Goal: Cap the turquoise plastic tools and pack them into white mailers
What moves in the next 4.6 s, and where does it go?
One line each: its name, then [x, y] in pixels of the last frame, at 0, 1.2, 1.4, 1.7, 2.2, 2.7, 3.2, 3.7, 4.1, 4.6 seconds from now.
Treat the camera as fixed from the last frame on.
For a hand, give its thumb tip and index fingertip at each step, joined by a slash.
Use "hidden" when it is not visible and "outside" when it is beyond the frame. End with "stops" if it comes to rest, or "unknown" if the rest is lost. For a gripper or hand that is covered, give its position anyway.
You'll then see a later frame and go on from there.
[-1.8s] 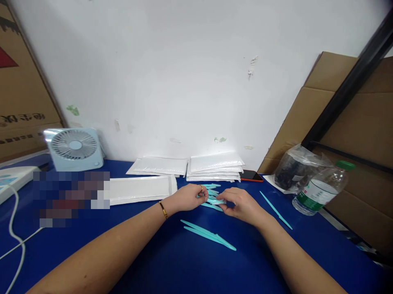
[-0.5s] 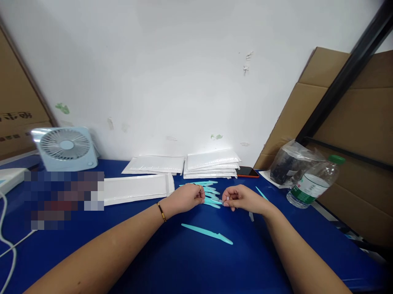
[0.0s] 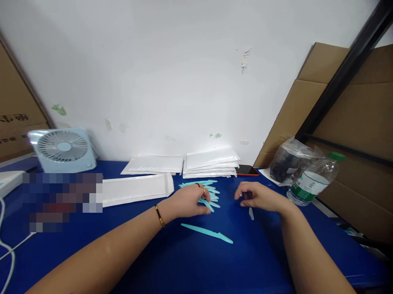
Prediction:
bunch of turquoise plastic tools: [208, 191] [208, 191] [208, 191] [208, 191] [206, 196] [212, 203] [213, 203] [224, 238] [217, 267] [220, 198]
white bubble mailer: [132, 189] [132, 189] [132, 189] [132, 189] [132, 189] [132, 189] [132, 189] [132, 189] [132, 189] [151, 196]
turquoise plastic tool: [208, 233] [200, 191] [201, 191] [204, 191] hidden hidden hidden hidden hidden hidden
clear plastic cap: [251, 213] [224, 184] [224, 183] [217, 188] hidden hidden hidden hidden hidden hidden
left hand: [210, 216]/[210, 203] [200, 193]/[200, 198] [201, 192]/[201, 198] [203, 196]/[203, 201] [204, 214]/[202, 182] [204, 207]/[205, 199] [220, 196]/[216, 196] [213, 213]/[213, 207] [210, 218]/[216, 213] [146, 209]/[158, 184]
right hand: [240, 205]/[236, 201] [224, 190]/[223, 189] [224, 190]/[222, 189] [217, 195]/[217, 194] [216, 211]/[212, 178] [218, 207]/[212, 199] [203, 184]/[204, 177] [221, 214]/[217, 201] [206, 251]/[207, 248] [225, 210]/[223, 210]

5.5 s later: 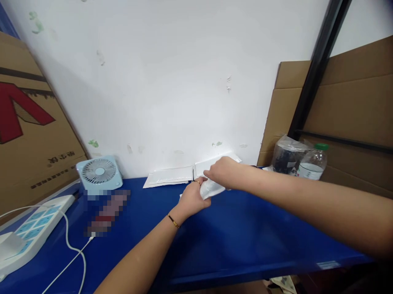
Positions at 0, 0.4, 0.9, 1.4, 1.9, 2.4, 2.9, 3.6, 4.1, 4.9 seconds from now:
white bubble mailer: [208, 189] [209, 185] [208, 188] [217, 190] [174, 176] stops
left hand: [209, 199]/[210, 183] [218, 191]/[212, 173] [214, 180]/[213, 175] [209, 199]/[208, 189] [159, 167]/[157, 161] unknown
right hand: [215, 182]/[212, 178] [218, 166]/[207, 156] [213, 164]/[208, 157] [227, 163]/[242, 170] [193, 165]/[197, 172] [214, 187]/[219, 192] [215, 187]/[216, 190] [215, 188]/[216, 191] [215, 189]/[216, 191] [236, 146]/[237, 149]

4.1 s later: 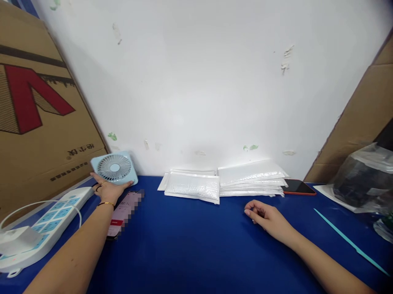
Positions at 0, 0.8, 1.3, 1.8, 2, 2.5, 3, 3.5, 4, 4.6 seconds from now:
white bubble mailer: [251, 171] [250, 168] [291, 187] [283, 194] [244, 193] [221, 228] [217, 213] [230, 195] [174, 185] [218, 189]
bunch of turquoise plastic tools: hidden hidden hidden hidden hidden hidden hidden [256, 251] [259, 224] [244, 235]
left hand: [133, 180]/[91, 177] [220, 215]/[207, 188] [208, 199]/[203, 182] [198, 187]/[199, 174] [214, 190]/[243, 204] [204, 198]/[217, 195] [200, 193]/[213, 187] [260, 208]/[237, 178] [187, 193]/[191, 176] [223, 212]/[221, 178]
right hand: [247, 211]/[246, 212] [281, 154]/[282, 157] [308, 134]/[312, 135] [311, 148]/[313, 150] [291, 227]/[283, 223] unknown

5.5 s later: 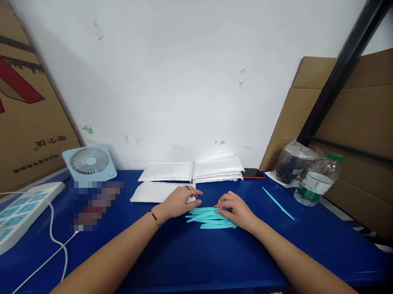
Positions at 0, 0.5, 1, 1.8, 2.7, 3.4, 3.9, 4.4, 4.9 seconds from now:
left hand: [200, 203]/[203, 195] [211, 191]/[211, 192] [219, 208]/[215, 206] [221, 203]/[215, 202] [215, 209]/[211, 206] [214, 211]/[210, 207] [218, 197]/[214, 195] [219, 198]/[215, 196] [215, 197]/[213, 198]
right hand: [217, 212]/[214, 210] [226, 195]/[227, 193] [229, 203]/[230, 202] [223, 205]/[224, 204] [225, 208]/[225, 205] [229, 200]/[230, 201] [229, 200]/[227, 197] [229, 205]/[229, 203] [232, 196]/[235, 196]

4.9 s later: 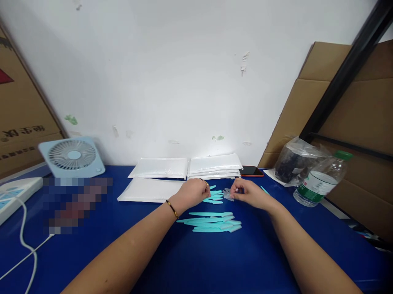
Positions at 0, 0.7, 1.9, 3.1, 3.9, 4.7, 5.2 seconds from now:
bunch of turquoise plastic tools: [211, 222] [211, 222] [211, 222] [211, 222] [211, 222] [214, 208] [223, 228]
left hand: [211, 196]/[209, 197] [206, 201]/[205, 202] [209, 222]/[206, 216] [210, 206]/[209, 204] [212, 206]/[208, 202] [218, 216]/[213, 198] [230, 262]/[226, 217]
right hand: [229, 196]/[232, 196] [230, 204]/[233, 203] [228, 217]/[228, 212] [235, 203]/[237, 204] [235, 200]/[237, 202] [242, 203]/[242, 204] [230, 190]/[227, 190]

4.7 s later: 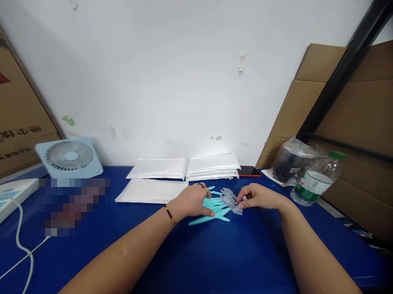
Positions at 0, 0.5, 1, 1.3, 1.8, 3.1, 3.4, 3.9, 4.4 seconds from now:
bunch of turquoise plastic tools: [212, 208] [220, 228] [209, 230] stops
turquoise plastic tool: [209, 189] [209, 189] [209, 193] [203, 189] [201, 191] stops
turquoise plastic tool: hidden hidden [206, 216] [206, 216] [206, 216] [207, 213] [205, 212] [204, 205] [205, 205]
clear plastic cap: hidden [226, 192] [229, 184] [229, 179] [223, 184] [213, 190] stops
clear plastic cap: hidden hidden hidden hidden hidden [221, 195] [224, 191] [225, 198] [218, 203]
left hand: [216, 216]/[211, 198] [227, 262]/[223, 217] [203, 191]/[202, 192] [198, 188]/[198, 196] [194, 191]/[194, 198] [202, 213]/[200, 214] [201, 211]/[198, 214] [198, 207]/[196, 209] [201, 205]/[198, 207]
right hand: [239, 203]/[239, 204] [228, 190]/[225, 191] [232, 186]/[227, 181] [233, 178]/[232, 180] [229, 181]/[226, 182] [224, 195]/[225, 195] [226, 193]/[228, 194] [229, 200]/[228, 199] [223, 203]/[222, 203]

